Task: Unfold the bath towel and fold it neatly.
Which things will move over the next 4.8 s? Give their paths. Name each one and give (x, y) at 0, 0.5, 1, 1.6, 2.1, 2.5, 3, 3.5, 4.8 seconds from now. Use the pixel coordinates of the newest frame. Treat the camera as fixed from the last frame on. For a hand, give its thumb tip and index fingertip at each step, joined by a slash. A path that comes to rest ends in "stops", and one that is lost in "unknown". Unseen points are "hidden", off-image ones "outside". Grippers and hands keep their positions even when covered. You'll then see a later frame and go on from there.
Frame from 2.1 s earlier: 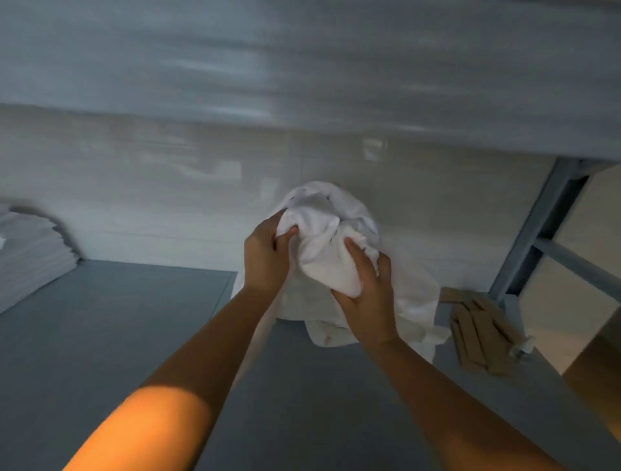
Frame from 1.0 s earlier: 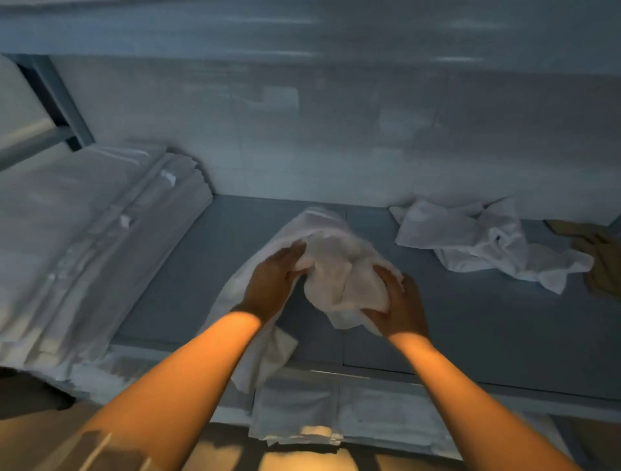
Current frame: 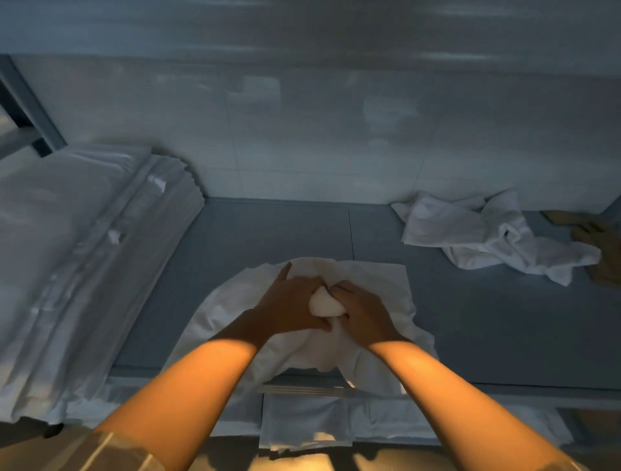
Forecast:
white bath towel: (310, 325) (321, 319) (305, 303) (325, 294) (332, 317) (268, 324) (273, 391) (291, 418) (290, 363)
left hand: (332, 324)/(329, 285) (281, 315)/(280, 289) (284, 248)/(280, 242) (279, 239)/(289, 233) (293, 254)/(297, 255) (231, 261)/(236, 255) (266, 317)/(260, 289) (201, 325)/(225, 339) (225, 441)/(212, 403)
right hand: (335, 305)/(325, 286) (393, 290)/(379, 270) (313, 285)/(328, 229) (357, 247)/(371, 205) (342, 263)/(340, 246) (297, 268)/(312, 263) (280, 279)/(284, 270) (303, 399)/(318, 422) (232, 368)/(232, 329)

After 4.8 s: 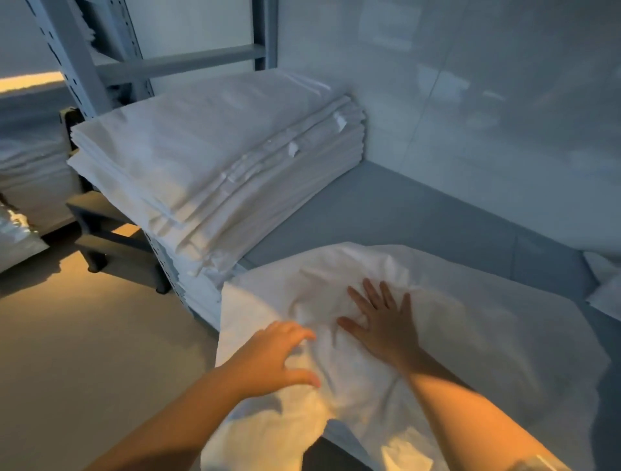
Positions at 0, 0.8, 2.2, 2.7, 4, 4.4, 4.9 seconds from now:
white bath towel: (408, 350) (446, 334) (381, 307) (394, 316) (407, 296) (444, 315) (446, 316)
left hand: (319, 380)/(314, 338) (350, 237)/(359, 234) (351, 298)/(343, 270) (366, 274)/(360, 245) (426, 260)/(420, 234) (464, 271)/(438, 237) (469, 276)/(453, 245)
right hand: (344, 318)/(351, 284) (396, 325)/(415, 292) (346, 228)/(353, 219) (406, 264)/(422, 250) (469, 256)/(489, 270) (513, 294)/(510, 293) (537, 296)/(534, 293)

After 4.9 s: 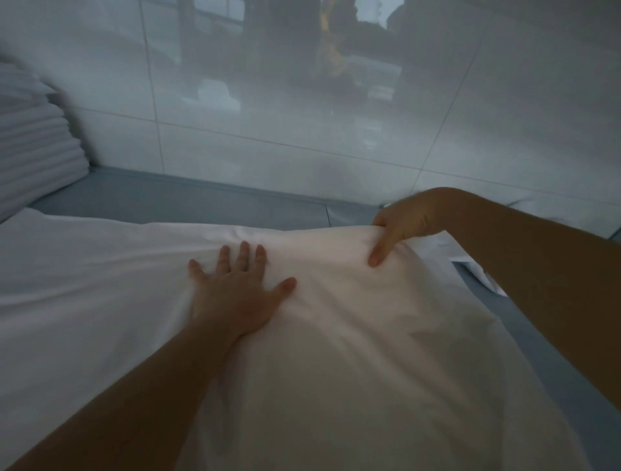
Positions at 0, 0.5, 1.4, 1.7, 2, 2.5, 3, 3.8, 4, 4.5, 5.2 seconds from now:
white bath towel: (286, 354) (287, 355) (302, 360) (300, 357) (291, 351) (293, 357) (305, 375) (309, 357) (308, 352) (291, 369) (241, 378)
left hand: (292, 278)/(262, 242) (292, 276)/(263, 243) (426, 310)/(392, 275) (418, 312)/(415, 282) (413, 325)/(409, 291) (410, 310)/(399, 287) (425, 312)/(399, 280) (441, 320)/(397, 264) (421, 314)/(389, 275) (262, 306)/(239, 265) (204, 301)/(178, 261)
right hand: (375, 268)/(370, 265) (372, 268)/(381, 240) (476, 293)/(484, 280) (421, 336)/(412, 347) (442, 312)/(473, 306) (466, 302)/(474, 307) (543, 410)/(550, 421) (487, 299)/(479, 286) (457, 296)/(461, 265) (396, 309)/(398, 281) (276, 294)/(289, 264)

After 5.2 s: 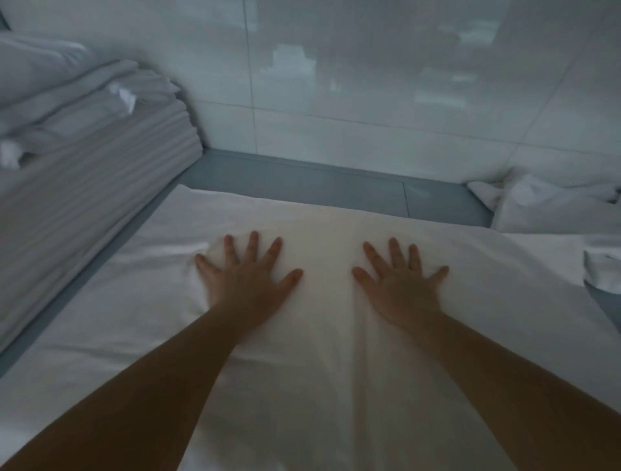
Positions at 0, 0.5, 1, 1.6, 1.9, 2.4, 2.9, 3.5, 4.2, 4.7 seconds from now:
white bath towel: (325, 330) (313, 296) (308, 282) (313, 244) (302, 244) (297, 246) (310, 261) (343, 266) (348, 271) (340, 291)
left hand: (299, 267)/(276, 233) (300, 233)/(283, 205) (283, 197)/(279, 193) (290, 167)/(286, 162) (286, 169)/(284, 167) (268, 191)/(259, 183) (296, 204)/(290, 182) (364, 213)/(350, 191) (384, 224)/(374, 219) (369, 268)/(353, 234)
right hand: (356, 267)/(367, 240) (346, 223)/(353, 204) (342, 209)/(368, 219) (344, 177)/(364, 171) (295, 189)/(301, 174) (298, 188)/(303, 173) (335, 205)/(344, 188) (454, 213)/(458, 200) (427, 236)/(430, 218) (429, 276)/(434, 256)

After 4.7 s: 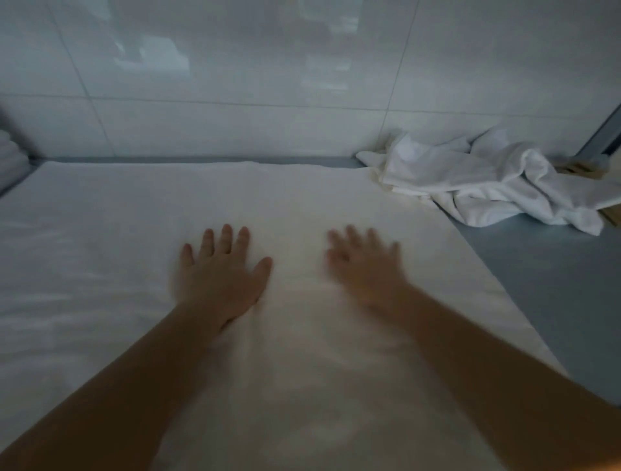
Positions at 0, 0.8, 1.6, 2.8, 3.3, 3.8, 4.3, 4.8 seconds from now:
white bath towel: (243, 291) (228, 354) (193, 360) (118, 316) (173, 332) (142, 351) (182, 357) (192, 363)
left hand: (268, 258)/(245, 225) (264, 373)/(224, 315) (33, 352)/(10, 306) outside outside outside (113, 383)/(110, 332) outside
right hand: (331, 250)/(334, 229) (357, 321)/(365, 283) (54, 415)/(56, 355) (39, 222)/(50, 197) (189, 250)/(201, 223) (43, 345)/(65, 293) (255, 352)/(261, 308) (396, 363)/(400, 315)

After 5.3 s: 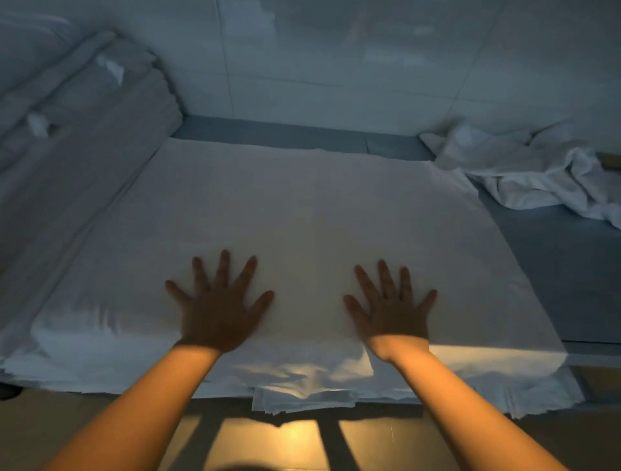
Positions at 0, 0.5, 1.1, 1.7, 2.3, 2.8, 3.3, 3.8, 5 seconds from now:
white bath towel: (306, 253) (300, 245) (300, 227) (294, 229) (287, 232) (311, 224) (313, 230) (322, 231) (323, 294)
left hand: (268, 291)/(251, 254) (274, 260)/(256, 229) (287, 217)/(279, 199) (169, 249)/(145, 227) (134, 278)/(108, 254) (262, 279)/(244, 252) (334, 287)/(315, 252) (347, 312)/(316, 266) (42, 458)/(86, 429)
right hand: (350, 297)/(360, 264) (347, 268)/(354, 239) (327, 216)/(332, 199) (409, 262)/(423, 244) (274, 278)/(288, 249) (416, 292)/(434, 269) (389, 263)/(397, 238) (385, 359)/(388, 300) outside/(561, 420)

